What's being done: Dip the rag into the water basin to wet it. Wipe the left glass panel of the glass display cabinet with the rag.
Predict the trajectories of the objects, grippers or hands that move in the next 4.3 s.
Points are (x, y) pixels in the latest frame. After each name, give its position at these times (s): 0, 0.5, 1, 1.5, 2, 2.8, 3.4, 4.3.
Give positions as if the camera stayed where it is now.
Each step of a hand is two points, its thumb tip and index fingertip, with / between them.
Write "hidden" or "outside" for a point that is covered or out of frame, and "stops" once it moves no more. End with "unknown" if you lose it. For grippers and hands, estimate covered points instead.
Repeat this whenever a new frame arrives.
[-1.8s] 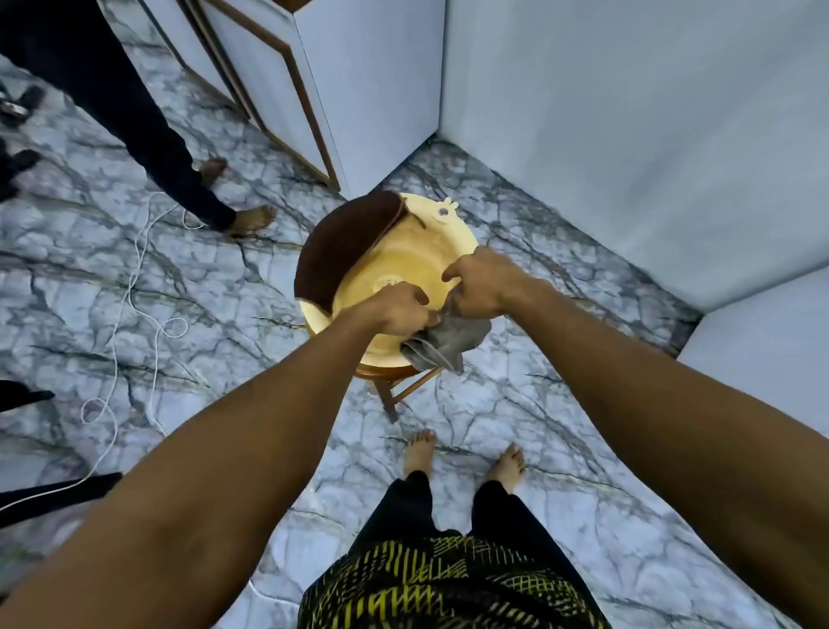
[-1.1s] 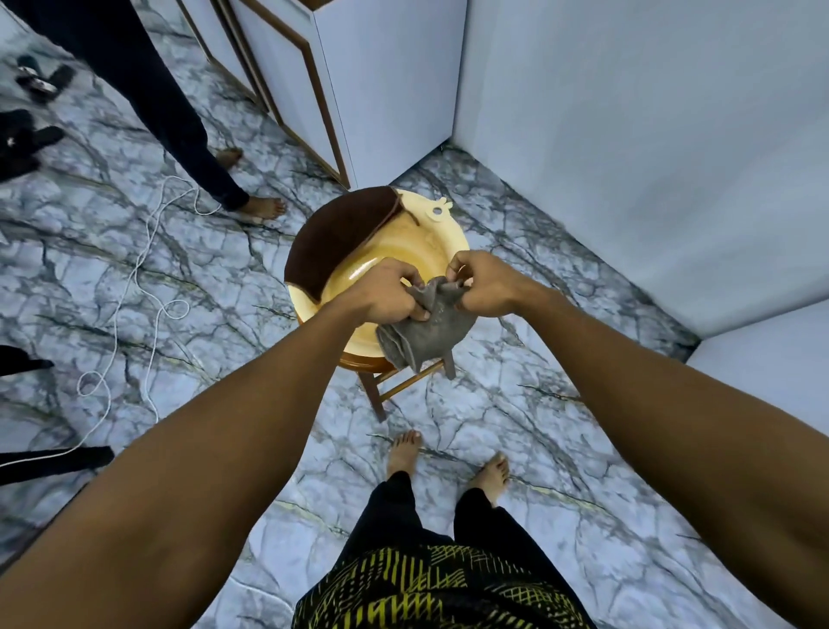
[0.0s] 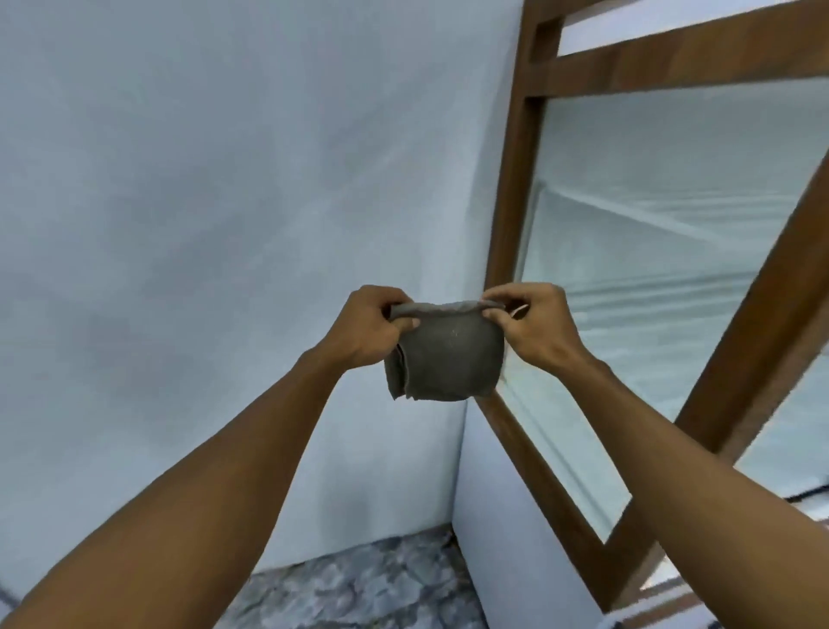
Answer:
grey rag: (446, 351) (519, 219) (551, 155) (548, 151) (578, 155) (593, 161) (637, 168) (722, 177)
left hand: (411, 321)/(415, 324) (495, 169)/(495, 168) (551, 135)/(552, 129) (572, 146)/(569, 106) (611, 150)/(604, 102) (629, 146)/(607, 109) (682, 158)/(670, 106) (798, 180)/(827, 104)
right hand: (487, 310)/(480, 301) (562, 182)/(556, 176) (581, 144)/(590, 112) (608, 153)/(615, 113) (617, 164)/(648, 108) (676, 168)/(706, 103) (705, 180)/(745, 110) outside

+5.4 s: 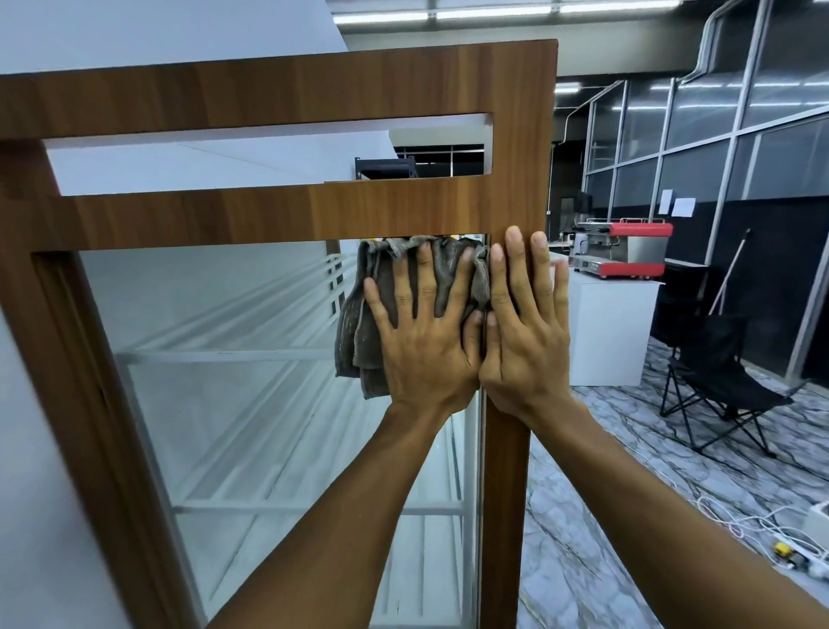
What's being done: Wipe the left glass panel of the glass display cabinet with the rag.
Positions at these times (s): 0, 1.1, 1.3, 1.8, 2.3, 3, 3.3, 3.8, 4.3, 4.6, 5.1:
grey rag: (412, 314) (126, 345) (143, 363) (203, 376) (235, 369) (340, 365) (388, 355) (413, 359) (415, 367) (396, 366) (296, 382)
left hand: (473, 305)/(457, 251) (178, 332)/(129, 284) (196, 366)/(167, 311) (260, 370)/(230, 319) (293, 340)/(246, 301) (393, 354)/(368, 305) (443, 353)/(426, 302) (464, 356)/(450, 304) (469, 371)/(461, 317) (447, 367)/(436, 313) (345, 381)/(321, 326)
right hand: (492, 303)/(506, 242) (217, 330)/(210, 276) (229, 341)/(227, 290) (286, 365)/(282, 316) (340, 357)/(345, 306) (426, 351)/(428, 299) (476, 348)/(498, 294) (498, 359)/(509, 310) (494, 363)/(512, 310) (475, 367)/(501, 315) (366, 401)/(370, 341)

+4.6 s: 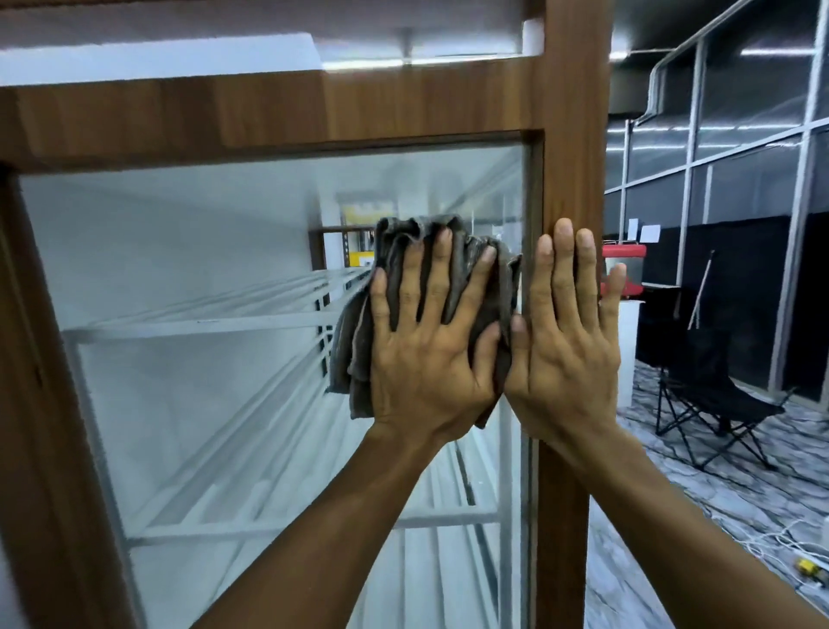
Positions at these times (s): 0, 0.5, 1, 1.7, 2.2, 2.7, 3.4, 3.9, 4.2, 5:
grey rag: (425, 318) (300, 343) (108, 407) (166, 472) (312, 487) (437, 464) (452, 471) (380, 496) (300, 519) (188, 562)
left hand: (487, 317)/(475, 245) (363, 338)/(335, 263) (158, 393)/(113, 325) (212, 459)/(146, 407) (379, 497)/(359, 426) (507, 472)/(491, 415) (523, 491)/(512, 429) (446, 511)/(432, 445) (361, 528)/(338, 458) (249, 554)/(208, 499)
right hand: (525, 307)/(557, 237) (392, 360)/(396, 283) (266, 437)/(271, 363) (322, 511)/(325, 437) (397, 507)/(399, 434) (509, 495)/(528, 425) (539, 523)/(555, 454) (456, 533)/(471, 467) (390, 541)/(404, 462) (318, 550)/(326, 487)

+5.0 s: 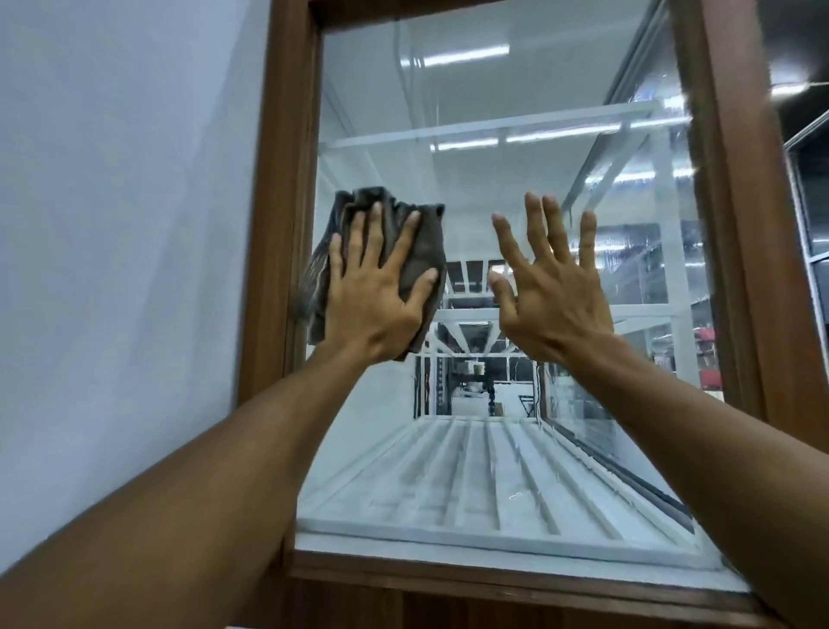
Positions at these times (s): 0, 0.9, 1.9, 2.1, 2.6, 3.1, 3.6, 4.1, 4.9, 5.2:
grey rag: (377, 272) (510, 276) (573, 305) (531, 312) (377, 335) (335, 381) (386, 394) (467, 392) (609, 397) (652, 412)
left hand: (430, 268)/(407, 207) (569, 262)/(527, 207) (643, 311)/(623, 244) (594, 317)/(574, 251) (431, 337)/(411, 276) (382, 372)/(351, 317) (444, 401)/(425, 332) (525, 398)/(502, 330) (690, 402)/(651, 328) (744, 421)/(710, 347)
right hand: (492, 271)/(504, 210) (630, 286)/(627, 220) (668, 305)/(684, 239) (616, 316)/(629, 251) (489, 340)/(496, 276) (425, 382)/(428, 317) (496, 395)/(516, 322) (541, 400)/(543, 328) (723, 411)/(747, 324) (770, 423)/(774, 349)

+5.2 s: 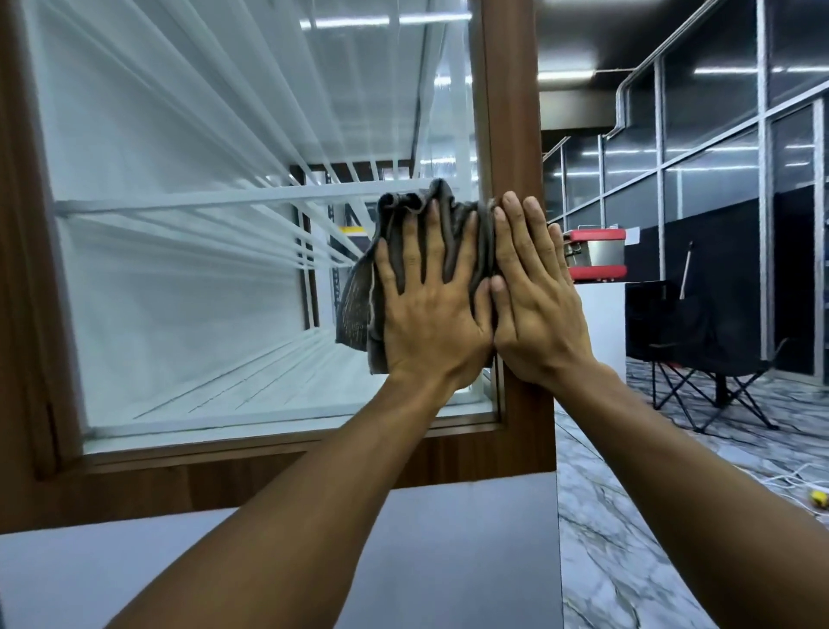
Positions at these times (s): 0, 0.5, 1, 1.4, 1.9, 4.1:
grey rag: (418, 276) (342, 308) (143, 337) (123, 360) (158, 358) hidden
left hand: (487, 275)/(465, 210) (401, 310)/(381, 245) (211, 334)/(175, 268) (191, 359)/(154, 294) (230, 380)/(219, 307) unknown
right hand: (499, 273)/(509, 206) (423, 304)/(438, 234) (260, 333)/(248, 268) (220, 366)/(205, 299) (316, 364)/(309, 297) unknown

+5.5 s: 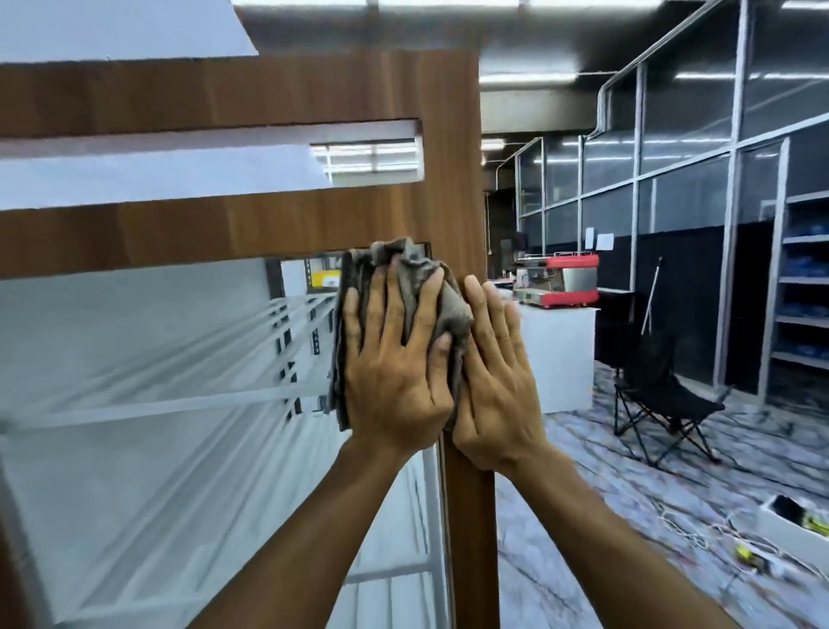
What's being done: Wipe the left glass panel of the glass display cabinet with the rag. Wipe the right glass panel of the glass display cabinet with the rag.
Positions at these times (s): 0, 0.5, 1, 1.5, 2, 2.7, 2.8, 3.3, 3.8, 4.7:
grey rag: hidden hidden (449, 309) (511, 314) (451, 311) (441, 311) (431, 309) (440, 316) (426, 306) (417, 301)

